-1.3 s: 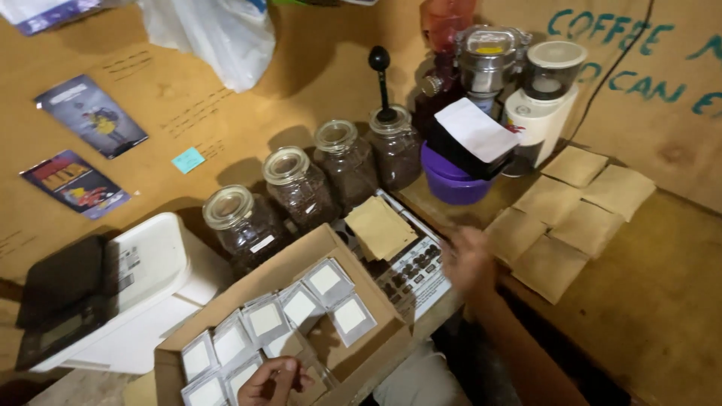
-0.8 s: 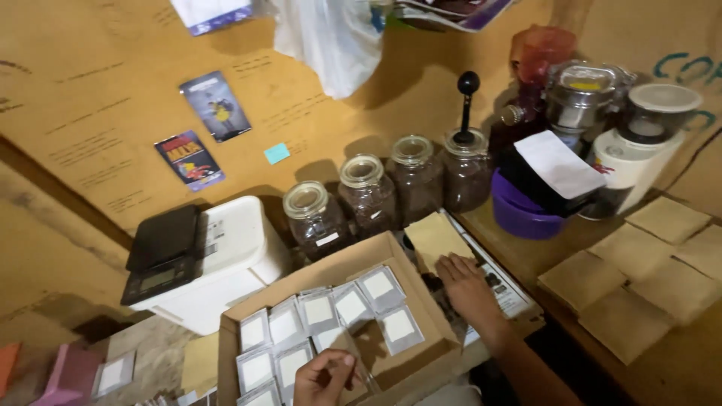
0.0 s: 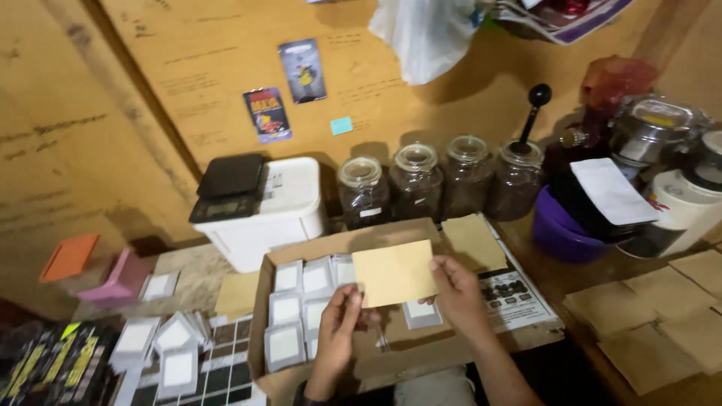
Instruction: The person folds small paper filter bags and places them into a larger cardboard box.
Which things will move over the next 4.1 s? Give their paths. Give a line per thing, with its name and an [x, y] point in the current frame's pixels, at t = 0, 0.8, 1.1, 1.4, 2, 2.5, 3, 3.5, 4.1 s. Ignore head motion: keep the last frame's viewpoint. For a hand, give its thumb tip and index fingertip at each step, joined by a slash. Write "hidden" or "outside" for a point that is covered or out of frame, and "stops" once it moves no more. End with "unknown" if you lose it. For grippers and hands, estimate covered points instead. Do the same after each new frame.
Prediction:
brown paper envelope: [395, 273] [340, 304] [340, 307] [338, 303] [334, 289] [334, 291] [326, 299] [323, 308] [333, 303]
left hand: [360, 299]/[366, 291] [358, 309]/[349, 319] [355, 313]/[350, 320] [356, 313]/[350, 317] [354, 305]/[354, 304] [348, 317]/[345, 322] [343, 329]/[342, 335] [340, 326]/[341, 333] [308, 308]/[308, 281]
right hand: [433, 267]/[424, 267] [355, 313]/[338, 307] [355, 317]/[341, 301] [356, 319]/[339, 300] [354, 322]/[345, 287] [359, 313]/[347, 294] [359, 327]/[345, 305] [360, 330]/[353, 326] [362, 331]/[357, 329]

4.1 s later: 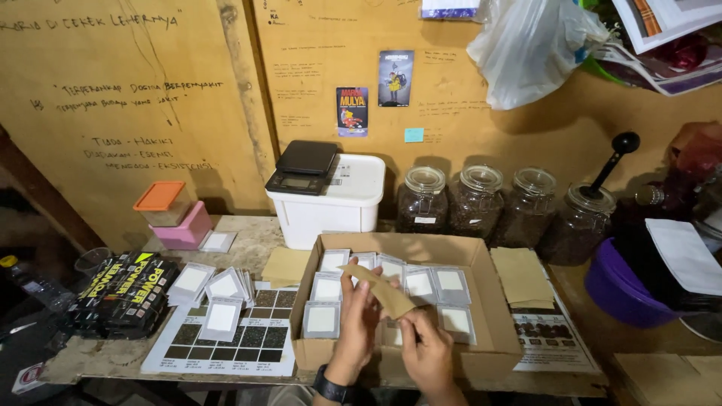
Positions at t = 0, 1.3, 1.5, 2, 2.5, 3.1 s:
brown paper envelope: [380, 290] [379, 298] [376, 297] [333, 287] [327, 288] [327, 285]
left hand: [366, 282]/[366, 261] [365, 291]/[362, 253] [359, 286]/[356, 254] [302, 271]/[314, 258] [290, 275]/[301, 263] [292, 273]/[303, 260]
right hand: [406, 321]/[402, 317] [373, 340]/[381, 321] [373, 338]/[378, 324] [402, 299]/[394, 294] [364, 308]/[385, 311] [387, 287]/[384, 285]

